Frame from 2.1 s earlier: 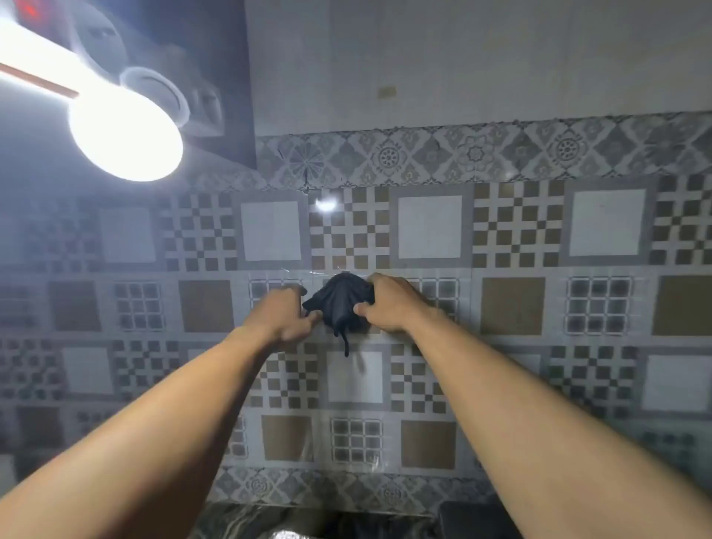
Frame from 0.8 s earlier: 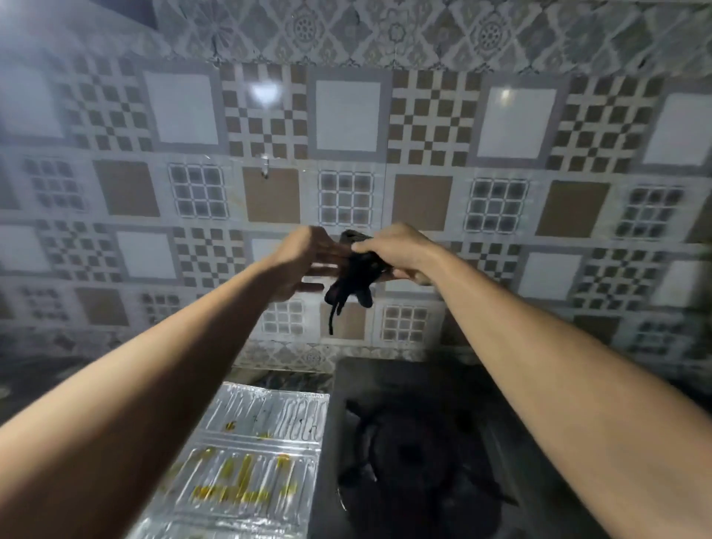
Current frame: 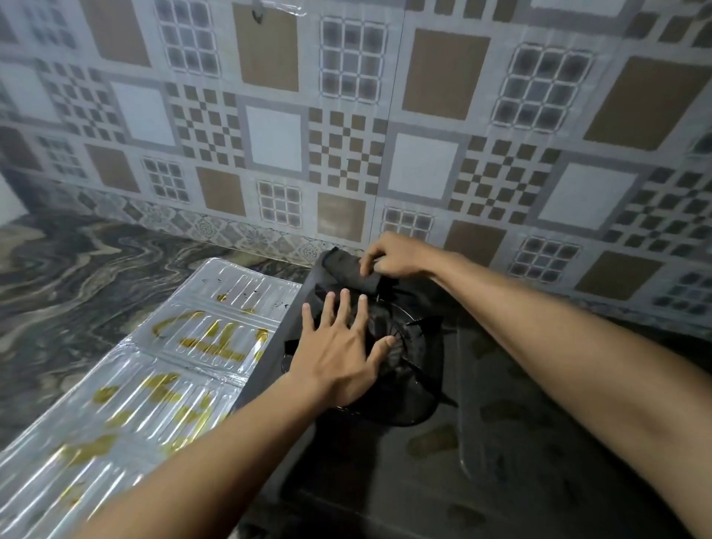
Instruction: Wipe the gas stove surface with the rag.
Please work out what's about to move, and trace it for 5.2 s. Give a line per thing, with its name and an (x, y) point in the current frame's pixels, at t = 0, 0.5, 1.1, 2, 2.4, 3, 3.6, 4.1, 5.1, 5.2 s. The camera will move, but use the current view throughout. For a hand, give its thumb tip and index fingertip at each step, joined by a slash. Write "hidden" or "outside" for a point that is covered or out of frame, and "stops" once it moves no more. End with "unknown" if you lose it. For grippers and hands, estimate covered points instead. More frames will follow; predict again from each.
dark grey rag: (352, 272) (344, 269) (419, 282) (544, 304) (556, 337) (474, 354) (530, 403) (460, 413) (628, 478) (629, 484)
left hand: (390, 334)/(363, 290) (388, 333)/(362, 289) (424, 325)/(404, 284) (443, 352)/(437, 299) (437, 349)/(435, 304) (432, 349)/(434, 311) (436, 365)/(439, 326) (433, 363)/(439, 327) (474, 388)/(469, 336) (516, 409)/(505, 350)
right hand: (384, 270)/(362, 279) (354, 272)/(332, 262) (433, 288)/(408, 274) (537, 319)/(539, 297) (556, 348)/(559, 335) (471, 373)/(464, 347) (527, 419)/(523, 390) (448, 432)/(446, 397) (623, 507)/(620, 469) (631, 515)/(623, 474)

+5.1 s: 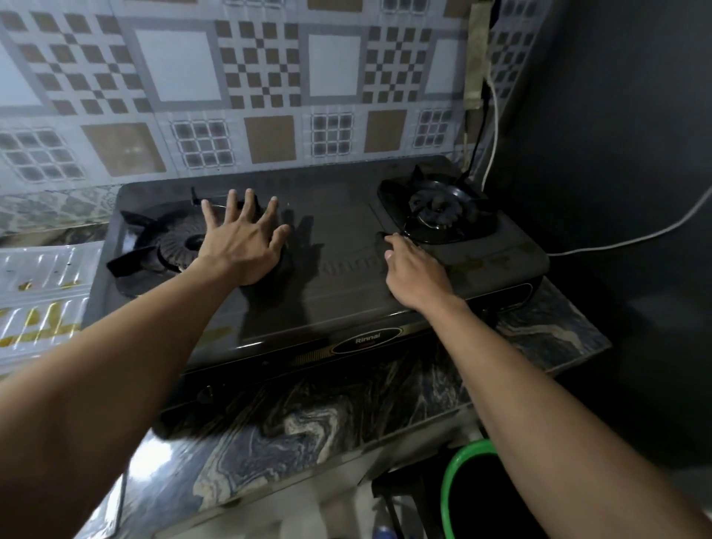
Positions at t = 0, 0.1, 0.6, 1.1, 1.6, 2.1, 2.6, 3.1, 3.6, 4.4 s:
dark grey rag: (392, 238) (393, 240) (464, 246) (507, 236) (519, 221) (472, 176) (427, 156) (406, 161) (358, 180) (324, 186)
left hand: (285, 227)/(273, 196) (315, 226)/(301, 194) (383, 250)/(369, 223) (384, 249)/(370, 223) (384, 247)/(371, 218) (391, 240)/(369, 218) (388, 238)/(368, 211) (364, 236)/(351, 209) (363, 235)/(349, 206) (256, 222)/(235, 200)
right hand: (391, 253)/(390, 237) (395, 254)/(392, 239) (462, 257)/(461, 245) (507, 244)/(507, 236) (524, 223)/(517, 216) (471, 177)/(461, 171) (435, 155)/(424, 149) (396, 159)/(396, 155) (347, 165)/(344, 170) (340, 182)/(315, 180)

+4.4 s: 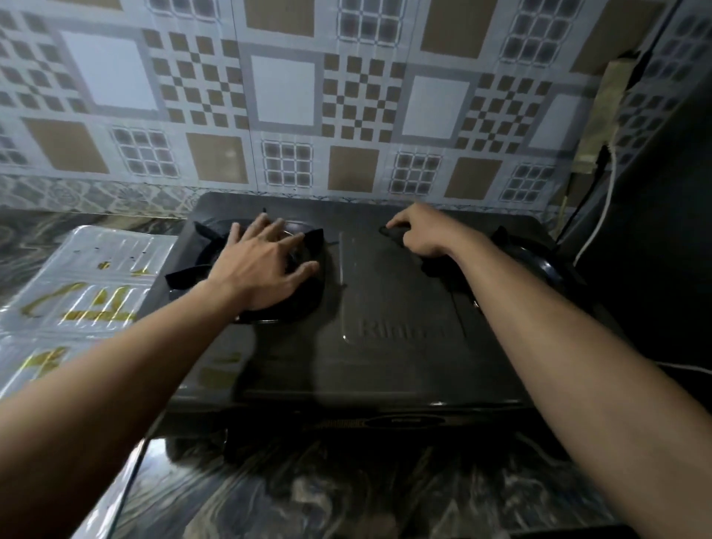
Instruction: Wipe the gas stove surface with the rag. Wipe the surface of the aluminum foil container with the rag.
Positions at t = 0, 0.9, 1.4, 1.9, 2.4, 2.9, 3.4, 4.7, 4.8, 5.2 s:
dark grey rag: (396, 233) (326, 341) (175, 338) (106, 417) (199, 331) (77, 349) (37, 330) outside (20, 315) (70, 284)
left hand: (316, 262)/(302, 232) (295, 269)/(290, 230) (288, 268)/(289, 230) (277, 261)/(279, 225) (168, 308)/(196, 296) (28, 298)/(3, 317) (55, 410)/(24, 302) outside outside/(1, 278) (58, 255)/(56, 256)
right hand: (415, 234)/(388, 225) (312, 366)/(333, 341) (155, 371)/(177, 343) (127, 444)/(96, 411) (222, 332)/(186, 308) (97, 331)/(100, 298) (0, 248)/(42, 244) (44, 278)/(22, 270) (64, 278)/(44, 273) (103, 252)/(88, 250)

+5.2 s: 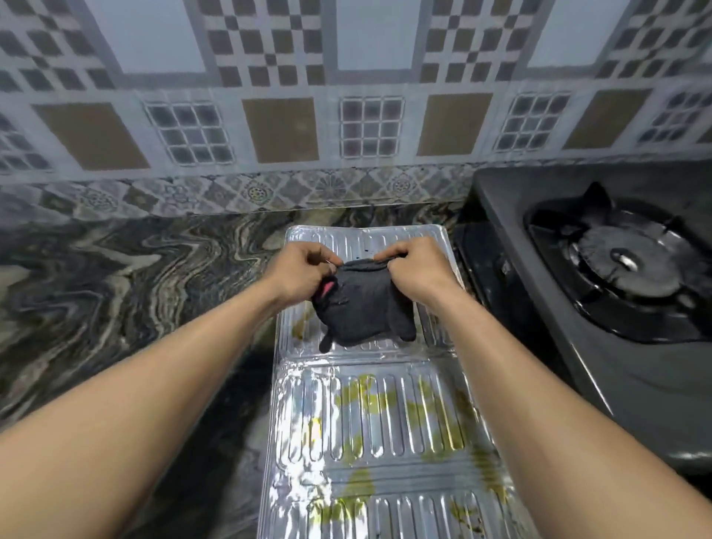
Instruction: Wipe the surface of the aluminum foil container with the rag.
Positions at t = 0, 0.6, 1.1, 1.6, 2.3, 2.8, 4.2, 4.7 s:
dark grey rag: (362, 302) (358, 261) (331, 268) (328, 275) (374, 251) (329, 265) (431, 312) (395, 313)
left hand: (329, 268)/(340, 271) (299, 293)/(295, 234) (292, 304)/(293, 235) (290, 305)/(292, 234) (291, 307)/(293, 235) (292, 307)/(291, 234) (296, 309)/(296, 248) (280, 369)/(289, 278)
right hand: (399, 260)/(373, 260) (311, 265)/(330, 240) (297, 273)/(319, 236) (305, 277)/(303, 257) (351, 247)/(362, 226) (305, 276)/(294, 248) (416, 306)/(424, 280) (370, 305)/(375, 277)

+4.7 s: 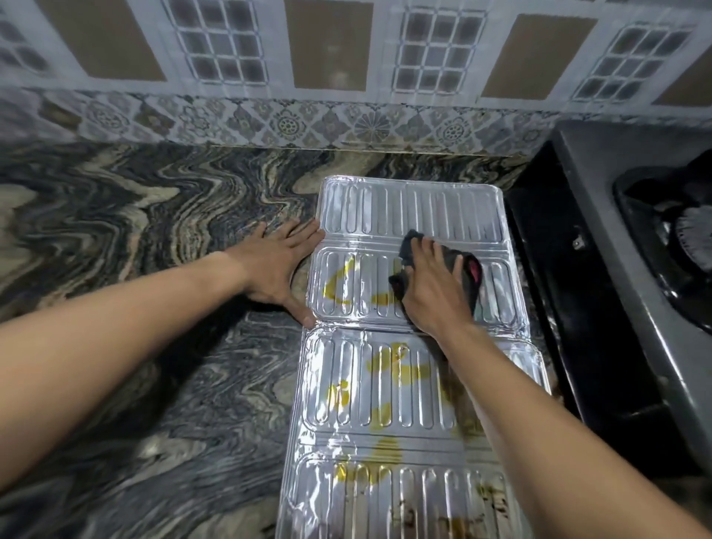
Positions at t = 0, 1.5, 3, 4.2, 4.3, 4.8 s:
dark grey rag: (436, 278) (486, 305) (363, 429) (512, 421) (483, 423) (355, 510)
left hand: (314, 326)/(323, 228) (336, 360)/(330, 259) (310, 386)/(325, 282) (311, 432)/(332, 326) (308, 434)/(332, 326) (307, 424)/(332, 325)
right hand: (410, 266)/(418, 236) (470, 297)/(484, 266) (337, 437)/(326, 389) (499, 413)/(508, 374) (465, 416)/(474, 369) (348, 527)/(329, 465)

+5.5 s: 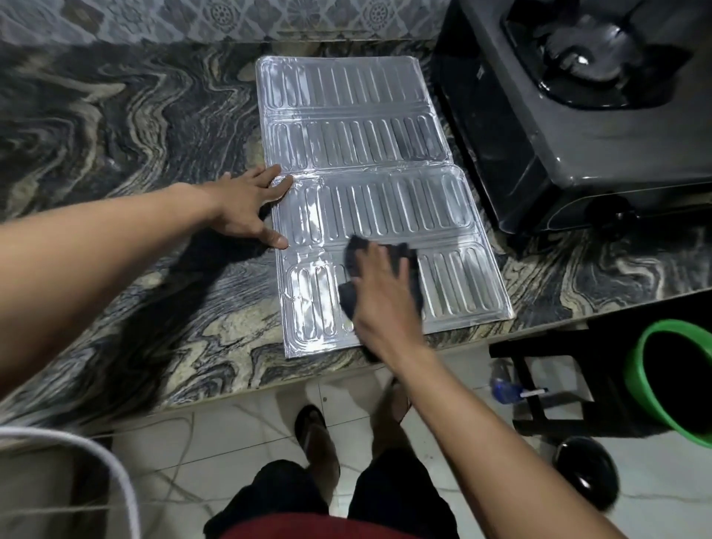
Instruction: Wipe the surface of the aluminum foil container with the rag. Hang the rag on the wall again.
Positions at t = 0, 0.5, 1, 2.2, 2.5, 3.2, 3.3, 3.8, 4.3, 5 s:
dark grey rag: (380, 287) (419, 296) (477, 294) (615, 155) outside outside outside outside outside outside
left hand: (286, 246)/(291, 175) (286, 246)/(290, 173) (290, 238)/(307, 166) (595, 93)/(594, 69) outside outside outside outside outside outside
right hand: (369, 290)/(365, 241) (410, 303)/(395, 270) (470, 270)/(454, 245) (708, 71)/(658, 76) outside outside outside outside outside outside

